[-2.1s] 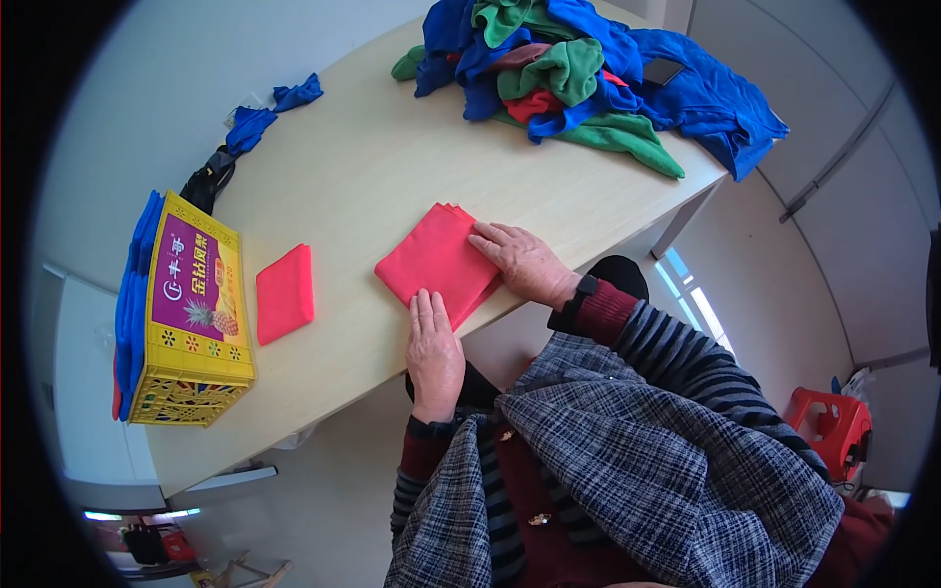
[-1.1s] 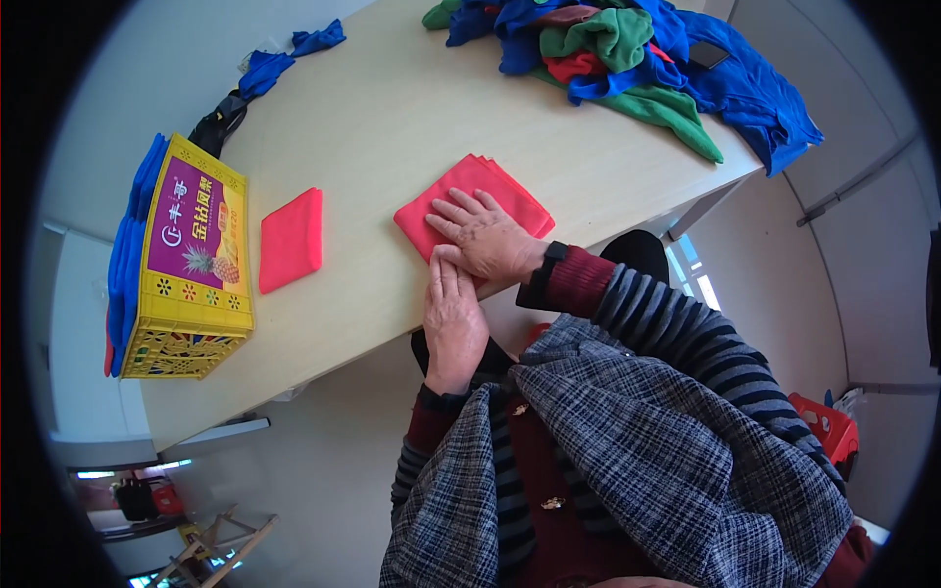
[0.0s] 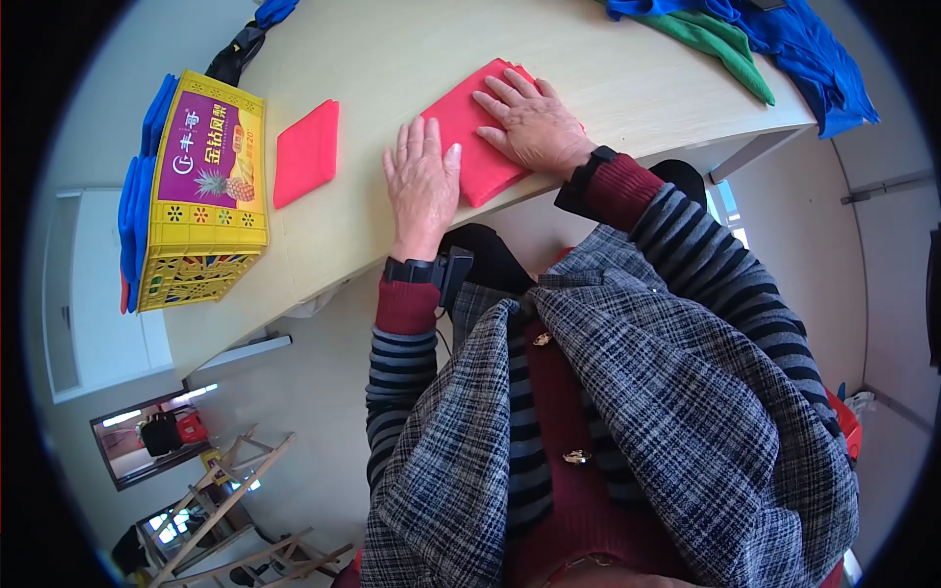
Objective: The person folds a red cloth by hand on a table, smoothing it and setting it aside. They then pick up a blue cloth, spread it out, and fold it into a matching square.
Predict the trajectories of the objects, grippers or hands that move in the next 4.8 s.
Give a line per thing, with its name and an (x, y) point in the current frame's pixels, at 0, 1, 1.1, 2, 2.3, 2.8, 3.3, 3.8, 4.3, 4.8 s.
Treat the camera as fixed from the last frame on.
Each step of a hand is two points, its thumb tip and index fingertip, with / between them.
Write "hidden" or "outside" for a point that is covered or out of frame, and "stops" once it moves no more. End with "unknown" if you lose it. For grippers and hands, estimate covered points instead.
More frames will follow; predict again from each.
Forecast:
folded red cloth: (481, 132) (497, 122) (493, 121) (463, 134) (450, 152) (455, 152) (457, 157) (457, 152) (496, 145) (481, 145)
left hand: (456, 151)/(427, 121) (503, 189)/(471, 144) (502, 189)/(472, 145) (491, 220)/(475, 176) (491, 238)/(484, 199) (459, 163)/(442, 137) (474, 164)/(445, 137) (479, 172)/(445, 149) (499, 192)/(464, 155) (513, 197)/(482, 150)
right hand: (478, 129)/(480, 91) (540, 100)/(537, 68) (487, 120)/(484, 85) (494, 134)/(488, 94) (499, 139)/(488, 99) (476, 157)/(460, 117) (501, 140)/(486, 102) (496, 164)/(489, 121) (485, 148)/(475, 108) (496, 134)/(493, 98)

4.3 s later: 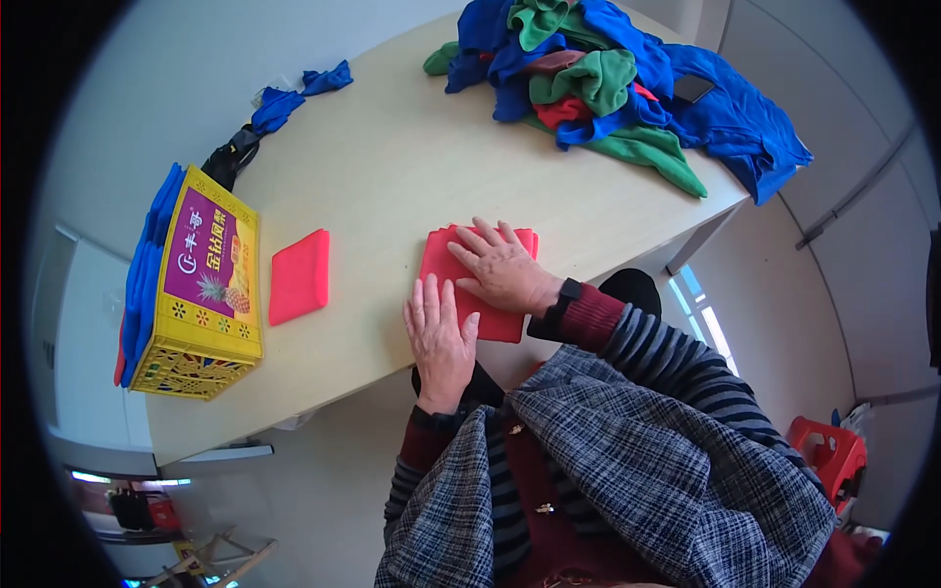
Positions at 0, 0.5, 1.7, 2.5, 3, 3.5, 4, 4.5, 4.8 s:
folded red cloth: (473, 282) (464, 280) (453, 312) (252, 243) (293, 264) (293, 275) stops
blue cloth: (632, 41) (632, 41) (632, 41) (632, 41) (632, 41) (632, 41) (608, 15) (603, 8) (591, 11)
left hand: (477, 317)/(445, 285) (488, 320)/(460, 281) (452, 353)/(458, 335) (227, 258)/(229, 248) (275, 285)/(280, 282) (352, 315)/(343, 307) (403, 317)/(403, 320) stops
right hand: (462, 278)/(453, 242) (471, 265)/(467, 232) (457, 292)/(446, 256) (493, 283)/(484, 251) (492, 283)/(483, 251) (507, 241)/(505, 233) (608, 45)/(609, 44) (608, 29)/(613, 27) (534, 53)/(537, 45)

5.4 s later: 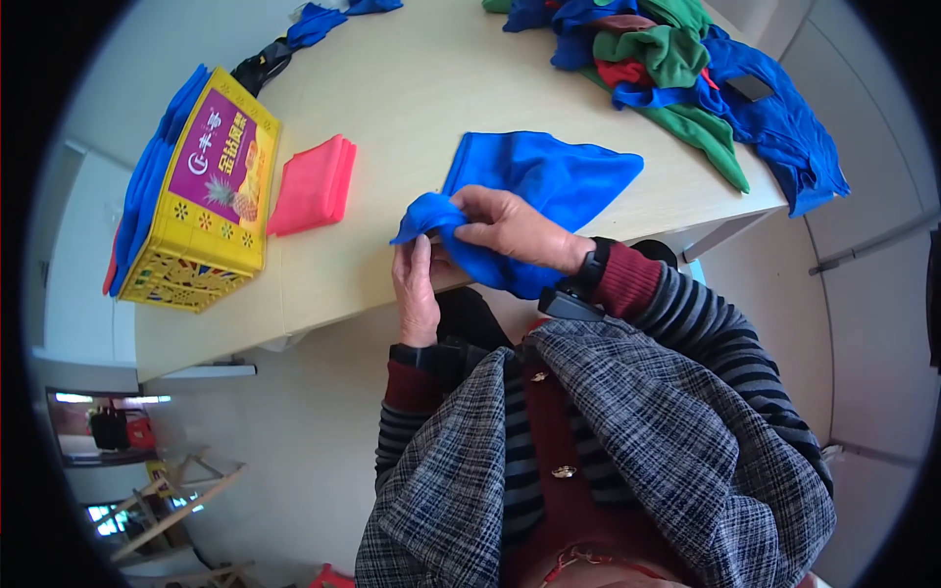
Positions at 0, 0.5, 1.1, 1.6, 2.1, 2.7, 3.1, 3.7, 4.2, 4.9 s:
blue cloth: (532, 191) (515, 198) (481, 215) (427, 101) (486, 215) (456, 195) (456, 198) (439, 203) (440, 209) (451, 217)
left hand: (415, 237)/(423, 223) (422, 224)/(429, 219) (374, 190)/(382, 190) (209, 201)/(215, 187) (320, 318)/(325, 307) (475, 210)/(463, 212) (484, 218)/(473, 213) (482, 227)/(468, 216) (339, 212)/(312, 183) (401, 206)/(380, 188)
right hand: (449, 236)/(438, 224) (448, 226)/(442, 198) (514, 125)/(506, 127) (759, 43)/(746, 40) (730, 198)/(720, 196) (485, 207)/(486, 202) (491, 212)/(494, 206) (496, 221)/(474, 208) (515, 227)/(486, 225) (501, 165)/(489, 157)

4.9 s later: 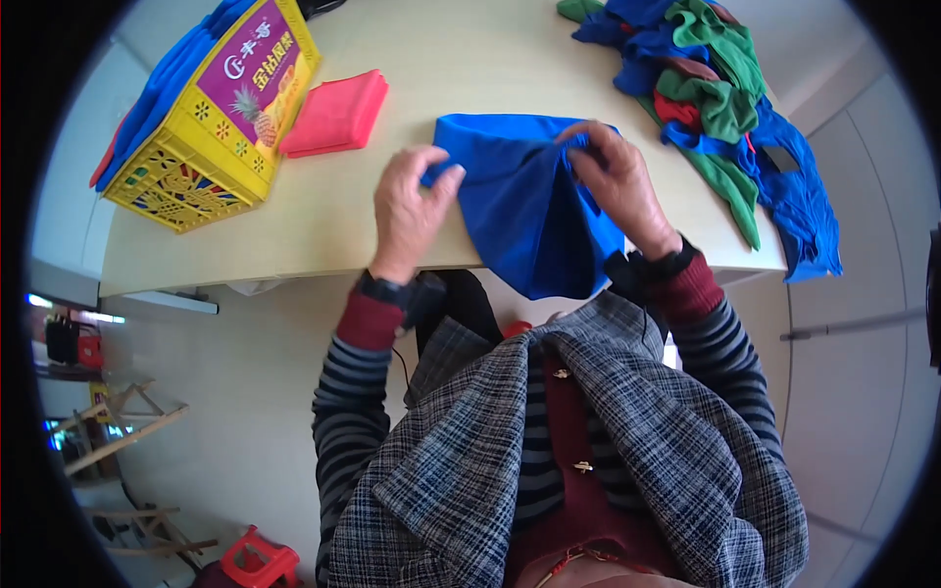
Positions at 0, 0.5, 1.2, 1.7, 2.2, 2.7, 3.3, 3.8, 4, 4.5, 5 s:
blue cloth: (529, 196) (547, 171) (595, 135) (631, 154) (645, 122) (582, 110) (514, 99) (592, 174) (580, 176) (595, 174) (593, 172)
left hand: (457, 171)/(440, 147) (545, 291)/(547, 266) (440, 201)/(446, 173) (338, 61)/(321, 50) (248, 29)/(239, 29) outside outside (551, 100)/(542, 82) (490, 187)/(483, 180) (499, 238)/(488, 224) (514, 257)/(515, 233)
right hand: (576, 162)/(566, 151) (582, 88)/(580, 74) (702, 45)/(703, 46) (784, 61)/(781, 71) (820, 86)/(813, 87) (731, 78)/(721, 64) (705, 121)/(682, 115) (667, 223)/(667, 223) (676, 223)/(675, 216) (689, 219)/(681, 207) (689, 217)/(678, 214)

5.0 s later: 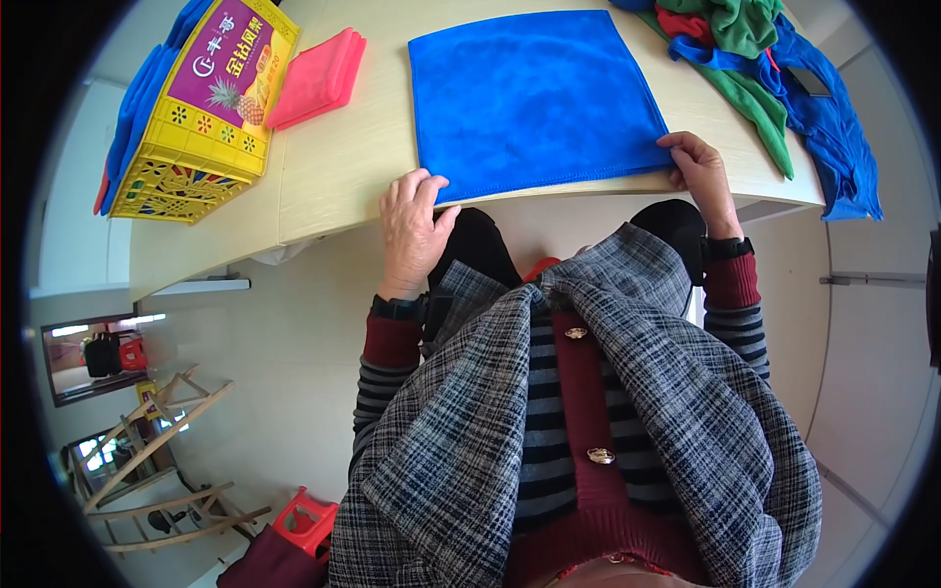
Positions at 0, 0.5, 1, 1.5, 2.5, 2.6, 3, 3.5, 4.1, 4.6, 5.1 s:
left hand: (450, 206)/(443, 183) (438, 214)/(441, 203) (431, 218)/(434, 207) (449, 168)/(444, 142) (477, 102)/(460, 67) (473, 106)/(455, 70) unknown
right hand: (671, 147)/(657, 143) (659, 149)/(655, 133) (572, 153)/(592, 111) (546, 124)/(558, 79) (507, 88)/(513, 56) (519, 81)/(526, 49) (562, 47)/(574, 21) (526, 44)/(534, 21) (589, 38)/(607, 19) (588, 102)/(604, 66) unknown

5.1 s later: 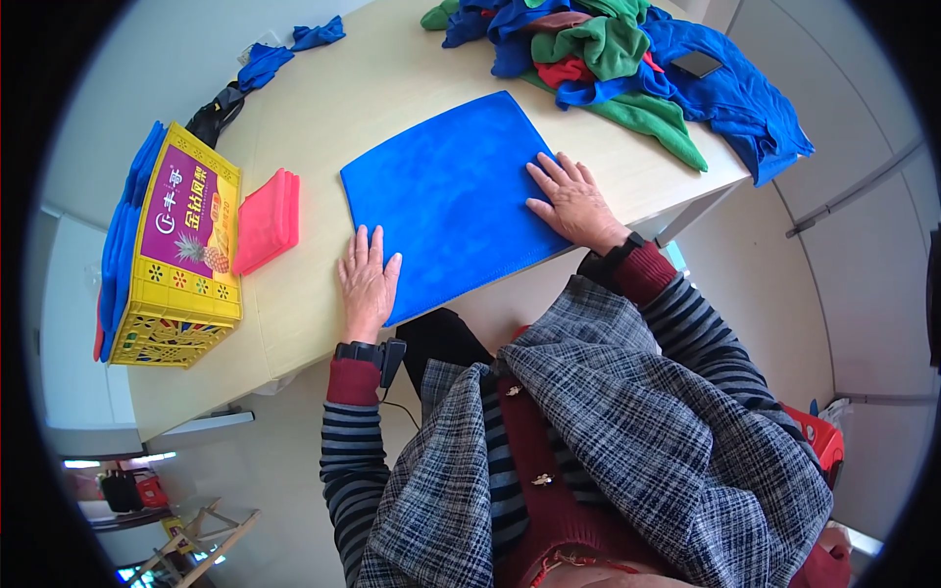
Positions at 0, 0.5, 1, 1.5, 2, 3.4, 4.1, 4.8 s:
blue cloth: (453, 201) (454, 206) (454, 238) (443, 203) (443, 211) (443, 223) stops
left hand: (397, 257)/(374, 229) (408, 319)/(399, 280) (388, 352)/(389, 336) (350, 226)/(347, 230) (353, 245)/(347, 263) (367, 291)/(342, 274) (457, 290)/(436, 252) (421, 245)/(400, 217)

